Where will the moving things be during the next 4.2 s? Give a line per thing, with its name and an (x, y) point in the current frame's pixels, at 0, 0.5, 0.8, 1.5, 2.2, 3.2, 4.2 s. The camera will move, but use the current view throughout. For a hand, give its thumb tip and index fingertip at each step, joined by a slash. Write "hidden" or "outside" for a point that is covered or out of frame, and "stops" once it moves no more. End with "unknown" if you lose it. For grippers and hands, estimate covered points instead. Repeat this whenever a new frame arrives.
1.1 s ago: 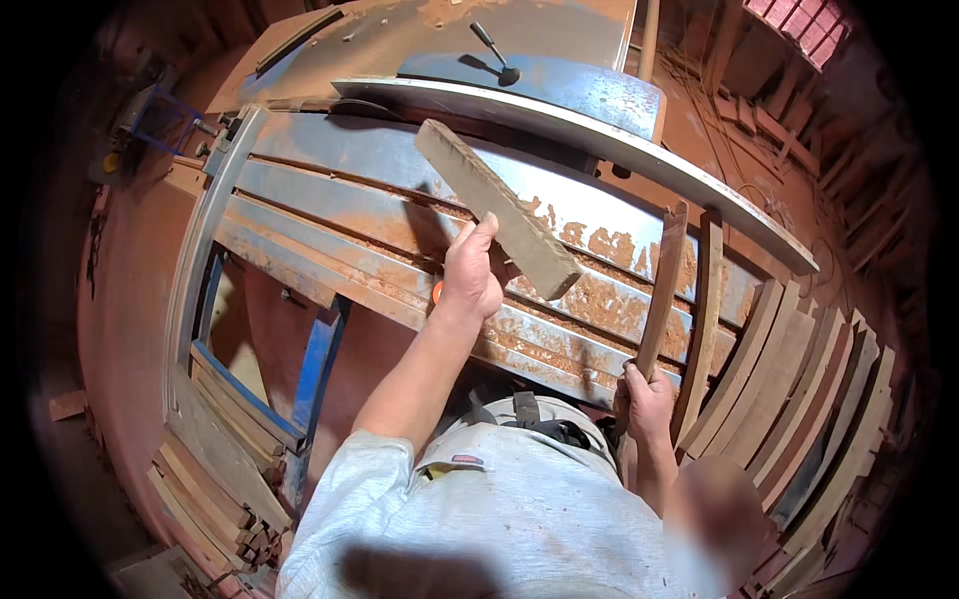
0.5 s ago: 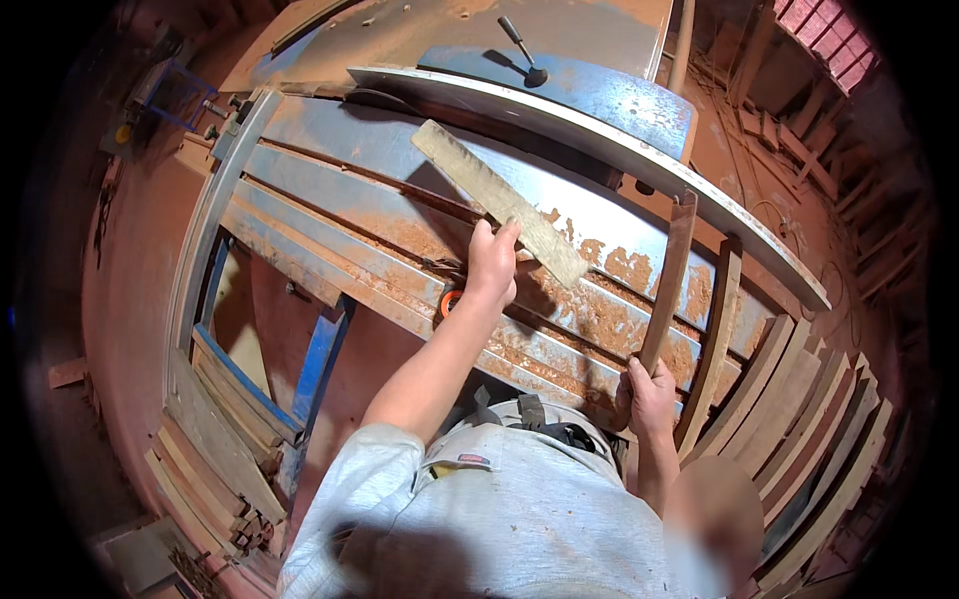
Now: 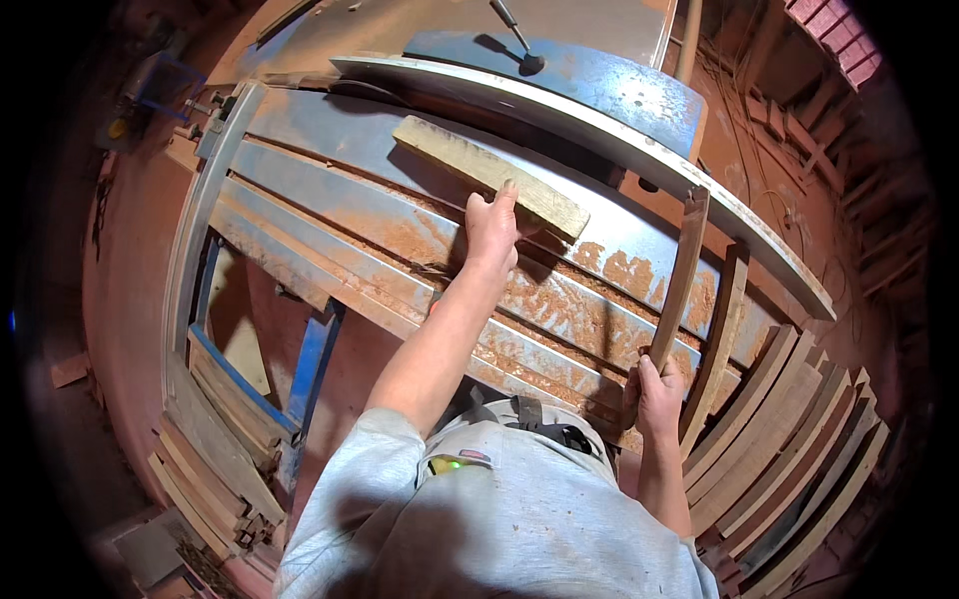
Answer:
short pale wooden block: (491, 175) (506, 176) (522, 151) (513, 133) (510, 131) (470, 115) (445, 106)
long brown wooden push stick: (674, 297) (741, 283) (717, 280) (701, 242) (688, 229) (654, 190) (625, 173)
left hand: (515, 179)/(484, 193) (528, 195)/(516, 195) (539, 166)/(518, 165) (528, 138)/(511, 147) (520, 138)/(505, 145) (485, 124)/(477, 135) (459, 115)/(457, 127)
right hand: (643, 355)/(640, 359) (695, 350)/(691, 338) (688, 356)/(682, 351) (736, 308)/(738, 284) (728, 272)/(726, 253) (700, 230)/(698, 214) (671, 207)/(669, 193)

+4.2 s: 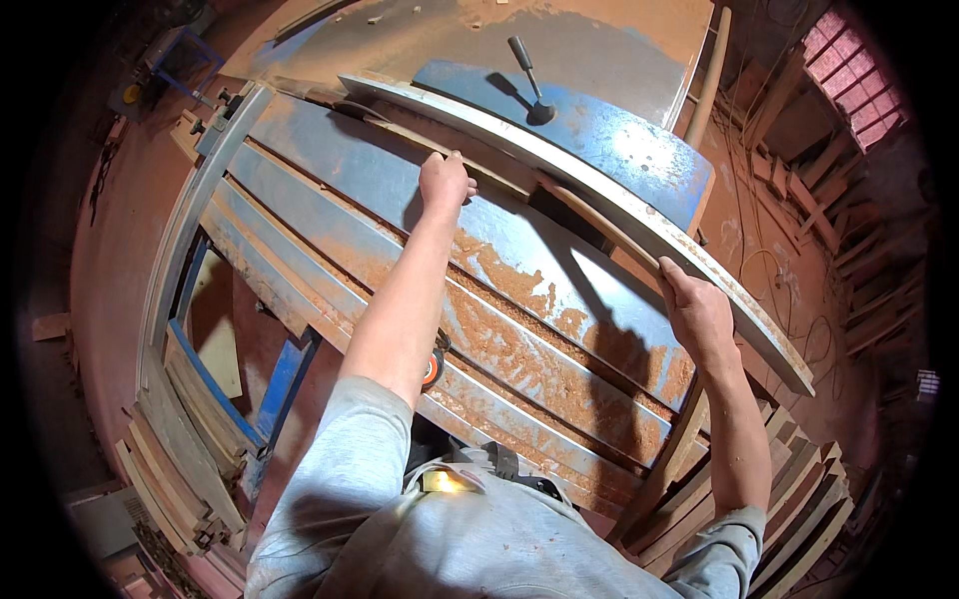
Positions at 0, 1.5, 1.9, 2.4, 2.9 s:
short pale wooden block: (447, 147) (411, 135) (402, 132) (384, 128) (368, 121)
long brown wooden push stick: (620, 240) (573, 209) (559, 198) (542, 188) (527, 174)
left hand: (460, 154)/(457, 166) (479, 171)/(462, 171) (470, 164)/(454, 170) (346, 208)/(334, 206) (288, 294)/(262, 293)
right hand: (662, 281)/(663, 265) (611, 240)/(619, 237) (594, 228)/(603, 226) (574, 213)/(584, 207) (557, 198)/(567, 196)

